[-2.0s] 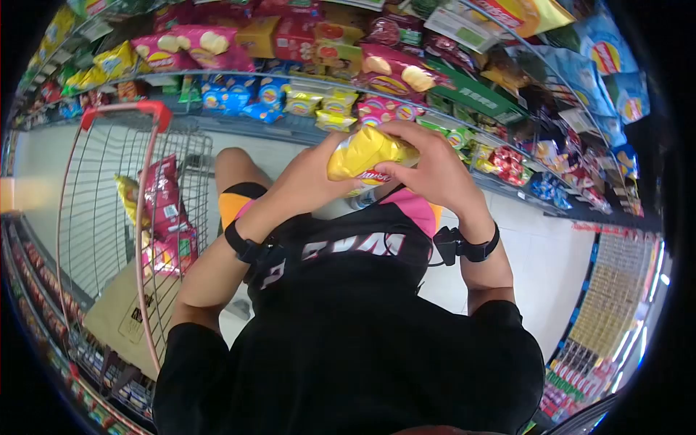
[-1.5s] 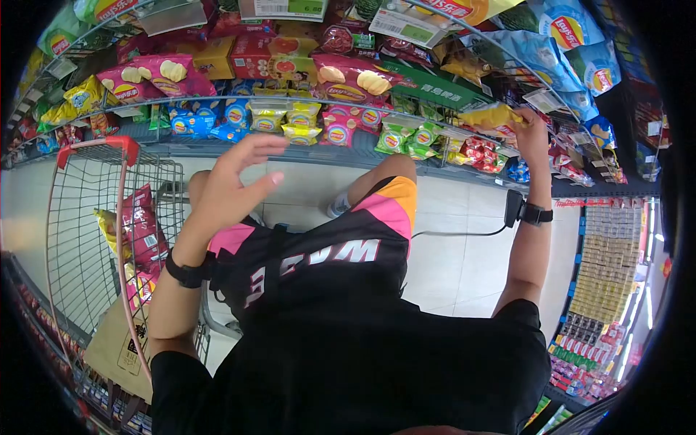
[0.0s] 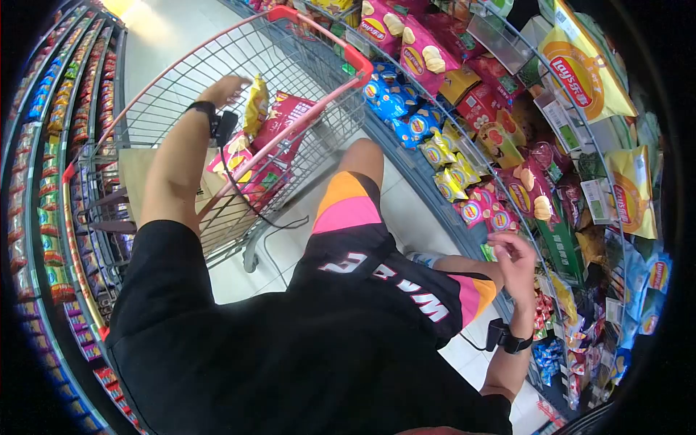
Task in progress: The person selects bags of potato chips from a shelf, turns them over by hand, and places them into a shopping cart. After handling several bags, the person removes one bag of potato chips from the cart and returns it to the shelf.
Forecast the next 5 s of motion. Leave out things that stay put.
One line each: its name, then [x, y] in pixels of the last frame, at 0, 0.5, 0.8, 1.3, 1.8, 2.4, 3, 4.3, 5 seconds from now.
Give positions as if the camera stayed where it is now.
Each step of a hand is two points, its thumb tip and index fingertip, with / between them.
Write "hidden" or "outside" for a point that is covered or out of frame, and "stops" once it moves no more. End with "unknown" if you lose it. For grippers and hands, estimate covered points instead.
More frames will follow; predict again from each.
yellow Lay's chip bag: [256, 105] [255, 98] [267, 55] [497, 223] [473, 229] [463, 223] [445, 232] [452, 204] [461, 204]
left hand: [247, 82]/[248, 86] [249, 101]/[240, 105] [243, 54]/[241, 55] [442, 232]/[451, 213] [468, 250]/[477, 205] [456, 234]/[463, 208] [445, 177]/[454, 204] [456, 190]/[454, 178] [453, 225]/[460, 195]
right hand: [497, 247]/[495, 238] [485, 238]/[482, 229] [481, 239]/[477, 230] [502, 265]/[500, 212] [474, 239]/[481, 218] [494, 219]/[492, 205] [452, 264]/[448, 252] [464, 222]/[463, 207] [486, 235]/[515, 208]

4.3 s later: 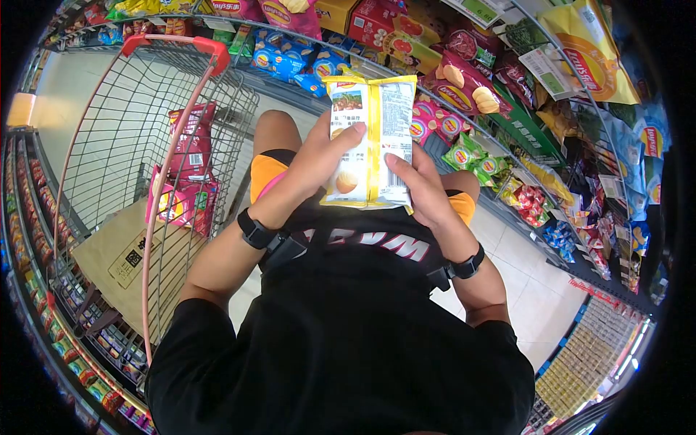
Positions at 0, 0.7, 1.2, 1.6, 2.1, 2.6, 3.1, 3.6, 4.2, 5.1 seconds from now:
yellow Lay's chip bag: [370, 141] [380, 136] [502, 174] [540, 158] [524, 151] stops
pink Lay's chip bag: [183, 202] [183, 202] [183, 202] [183, 202] [183, 202] [182, 197] [119, 182] [195, 132] [395, 150] [373, 159]
left hand: [361, 127]/[358, 113] [377, 166]/[372, 128] [385, 175]/[400, 135] [314, 142]/[323, 119] [117, 88]/[125, 81] [158, 188]/[155, 189] [114, 174]/[115, 171] [123, 93]/[138, 63] [364, 104]/[363, 58] [366, 168]/[353, 126]
right hand: [388, 158]/[383, 139] [418, 163]/[439, 119] [528, 194]/[536, 172] [553, 171]/[559, 162] [541, 160]/[543, 146] [503, 153]/[500, 147] [460, 156]/[456, 149] [393, 197]/[411, 109] [417, 162]/[422, 130] [398, 163]/[400, 135]

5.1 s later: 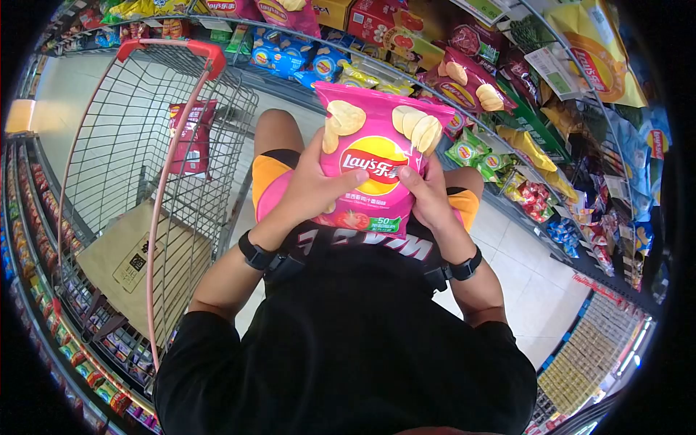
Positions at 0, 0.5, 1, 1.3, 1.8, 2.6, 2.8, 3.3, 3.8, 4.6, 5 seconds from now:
pink Lay's chip bag: [375, 161] [400, 132] [370, 147] [372, 159] [368, 155] [413, 110] [400, 83] [389, 77] [359, 25] stops
left hand: [367, 173]/[353, 128] [384, 185]/[380, 137] [359, 157]/[348, 125] [358, 136]/[360, 125] [354, 129]/[358, 122] [366, 129]/[369, 98] [389, 129]/[366, 67] [357, 103]/[352, 46] [339, 11]/[333, 1] outside/[540, 427] outside
right hand: [400, 167]/[402, 136] [397, 158]/[421, 122] [406, 171]/[419, 118] [408, 148]/[391, 144] [401, 149]/[387, 144] [424, 115]/[423, 105] [397, 125]/[417, 81] [405, 105]/[412, 70] [381, 36]/[396, 13] [535, 152]/[549, 135] [550, 171]/[554, 159]

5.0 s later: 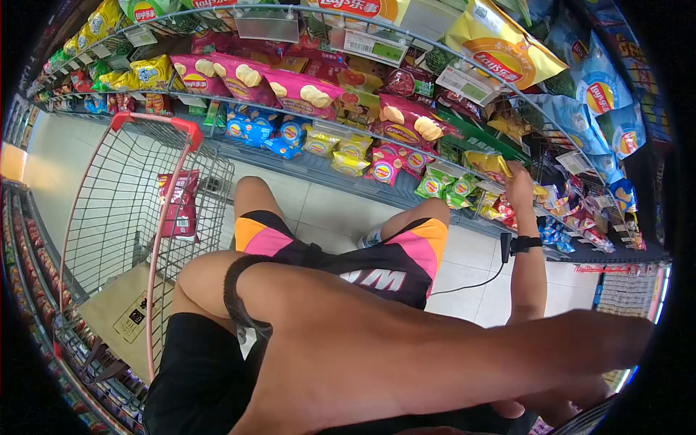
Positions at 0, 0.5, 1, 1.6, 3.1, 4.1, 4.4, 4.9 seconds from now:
dark red Lay's chip bag: [178, 204] [178, 204] [178, 204] [181, 204] [310, 220] [329, 198] [356, 168] [339, 190]
left hand: outside/[518, 415] [397, 430]/[515, 367] [143, 97]/[152, 91] [184, 172]/[182, 163] [316, 176]/[313, 163] [315, 181]/[315, 173] [329, 199]/[318, 159] [333, 209]/[324, 170]
right hand: [506, 176]/[507, 164] [470, 163]/[482, 131] [417, 114]/[416, 107] [389, 109]/[388, 104] [319, 249]/[316, 178] [344, 189]/[338, 184] [348, 186]/[361, 165] [360, 207]/[370, 157]

